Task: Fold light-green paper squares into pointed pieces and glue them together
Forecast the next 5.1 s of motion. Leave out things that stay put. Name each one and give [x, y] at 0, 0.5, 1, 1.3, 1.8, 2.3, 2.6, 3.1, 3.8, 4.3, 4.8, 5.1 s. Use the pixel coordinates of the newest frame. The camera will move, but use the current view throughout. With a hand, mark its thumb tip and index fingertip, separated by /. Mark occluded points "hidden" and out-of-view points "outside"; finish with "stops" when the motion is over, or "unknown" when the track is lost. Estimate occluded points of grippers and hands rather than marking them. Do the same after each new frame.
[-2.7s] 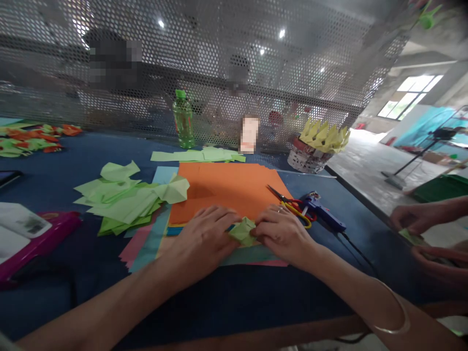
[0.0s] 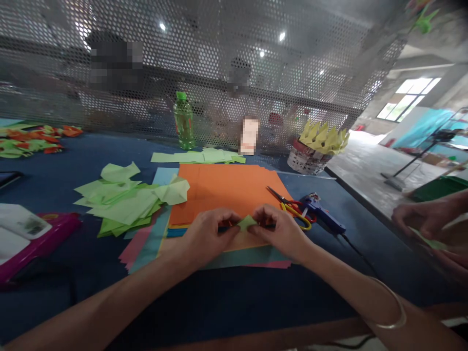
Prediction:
small folded light-green paper piece: [246, 224] [245, 217] [244, 221] [243, 230] [245, 237] [247, 239] [247, 239] [246, 238] [246, 237] [250, 237] [247, 238] [245, 237]
left hand: [237, 227]/[243, 226] [247, 220]/[240, 224] unknown
right hand: [249, 228]/[253, 224] [250, 223]/[252, 218] [251, 223]/[249, 215] [252, 227]/[247, 223] [252, 235]/[251, 232] [256, 239]/[255, 236] [256, 238]/[251, 238] [252, 235]/[250, 237] [259, 235]/[251, 244] [266, 231]/[251, 236] [259, 241]/[254, 244] [259, 243]/[252, 243]

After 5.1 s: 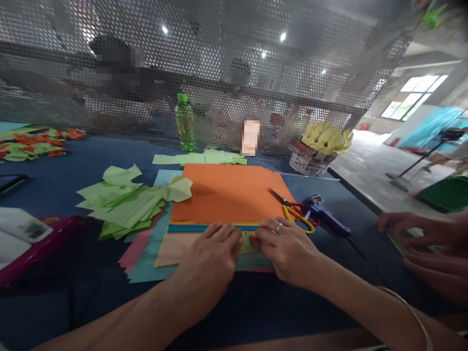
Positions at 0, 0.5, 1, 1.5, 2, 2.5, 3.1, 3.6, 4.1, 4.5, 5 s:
small folded light-green paper piece: [246, 241] [248, 241] [250, 241] [251, 242] [250, 239] [250, 241] [246, 241] [248, 243] [250, 230] stops
left hand: [232, 252]/[240, 249] [233, 254]/[239, 251] [229, 255]/[236, 259] [227, 256]/[239, 253] [227, 259]/[247, 251] [228, 251]/[242, 249] [237, 230]/[244, 235] [236, 247]/[235, 250] [230, 228]/[234, 238] [229, 227]/[234, 236] [241, 230]/[240, 230]
right hand: [261, 247]/[253, 247] [262, 246]/[258, 247] [263, 246]/[261, 250] [271, 234]/[256, 238] [265, 245]/[256, 254] [267, 240]/[260, 251] [256, 233]/[258, 239] [257, 245]/[260, 247] [262, 222]/[270, 244] [264, 232]/[262, 237] [261, 228]/[261, 237]

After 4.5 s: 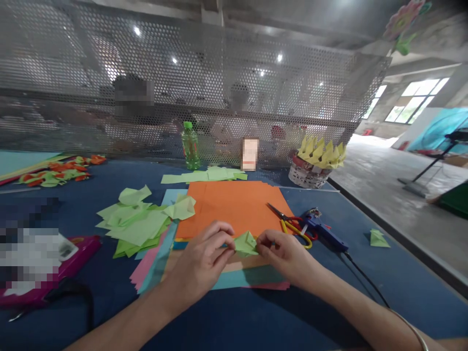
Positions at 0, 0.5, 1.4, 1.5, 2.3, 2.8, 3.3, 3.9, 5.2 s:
small folded light-green paper piece: [246, 245] [245, 245] [250, 212] [249, 208] [236, 199] stops
creased light-green paper square: [181, 208] [181, 208] [181, 208] [181, 208] [181, 208] [181, 208] [183, 206] [241, 241] [242, 247]
left hand: [227, 244]/[232, 252] [238, 246]/[239, 246] [224, 236]/[227, 234] [226, 238]/[229, 237] [226, 244]/[234, 245] [205, 226]/[214, 221] [174, 217]/[184, 216] [227, 255]/[234, 257] [230, 261]/[237, 259]
right hand: [261, 247]/[259, 253] [257, 244]/[258, 253] [263, 218]/[260, 220] [263, 214]/[258, 215] [249, 201]/[244, 198] [249, 200]/[245, 197] [260, 218]/[252, 215] [258, 244]/[243, 233] [262, 254]/[248, 254]

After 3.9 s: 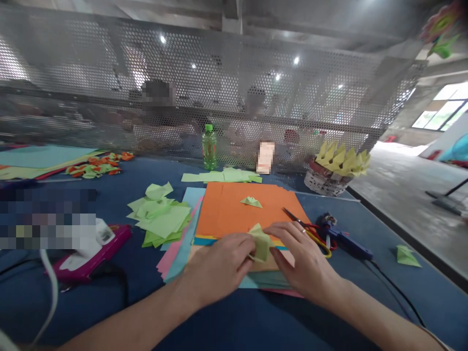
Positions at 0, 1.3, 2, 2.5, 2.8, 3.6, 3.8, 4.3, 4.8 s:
creased light-green paper square: [260, 243] [260, 249] [264, 258] [263, 257] [260, 242] [257, 246] stops
left hand: [245, 255]/[251, 257] [248, 262]/[254, 260] [243, 273]/[257, 270] [237, 265]/[252, 261] [240, 246]/[251, 252] [239, 250]/[252, 255] [238, 253]/[251, 258] [240, 262]/[254, 264] [250, 268]/[251, 275]
right hand: [277, 247]/[263, 235] [279, 258]/[266, 257] [275, 255]/[273, 264] [278, 256]/[271, 263] [281, 246]/[270, 246] [282, 270]/[258, 256] [287, 272]/[265, 256] [272, 261]/[271, 266] [267, 256]/[270, 263]

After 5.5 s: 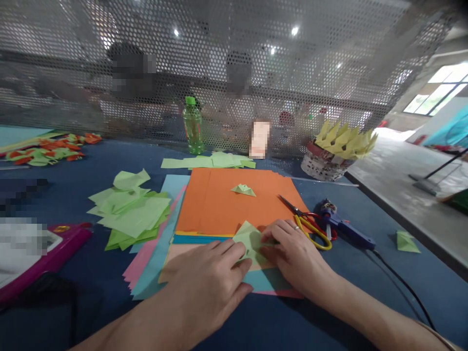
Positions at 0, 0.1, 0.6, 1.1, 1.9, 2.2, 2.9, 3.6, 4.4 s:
creased light-green paper square: [251, 245] [252, 244] [252, 244] [252, 244] [253, 248] [250, 251] [250, 249] [252, 249] [259, 255]
left hand: [248, 284]/[250, 274] [250, 284]/[252, 273] [255, 286]/[258, 267] [250, 280]/[258, 268] [248, 273]/[251, 270] [253, 285]/[257, 283] [255, 296]/[263, 277] [253, 290]/[258, 278] [255, 291]/[261, 280]
right hand: [269, 247]/[265, 246] [278, 241]/[265, 241] [283, 243]/[264, 240] [277, 241]/[258, 238] [277, 251]/[264, 255] [269, 260]/[264, 266] [282, 259]/[263, 272] [276, 245]/[265, 252] [274, 255]/[270, 262]

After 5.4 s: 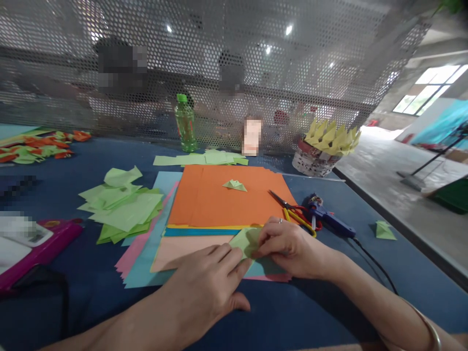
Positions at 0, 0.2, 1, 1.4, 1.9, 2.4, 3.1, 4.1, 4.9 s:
creased light-green paper square: [246, 244] [248, 244] [247, 255] [246, 252] [247, 251] [244, 254] [245, 251] [246, 252] [249, 255]
left hand: [248, 304]/[249, 266] [251, 304]/[248, 269] [251, 296]/[238, 266] [253, 306]/[245, 269] [256, 304]/[244, 271] [259, 313]/[248, 281] [262, 314]/[253, 270] [259, 315]/[252, 276] [256, 311]/[249, 275]
right hand: [268, 249]/[255, 262] [276, 238]/[256, 240] [266, 261]/[256, 265] [258, 250]/[252, 252] [260, 249]/[257, 257] [259, 258]/[251, 264] [276, 260]/[254, 274] [265, 245]/[246, 239] [261, 257]/[243, 235]

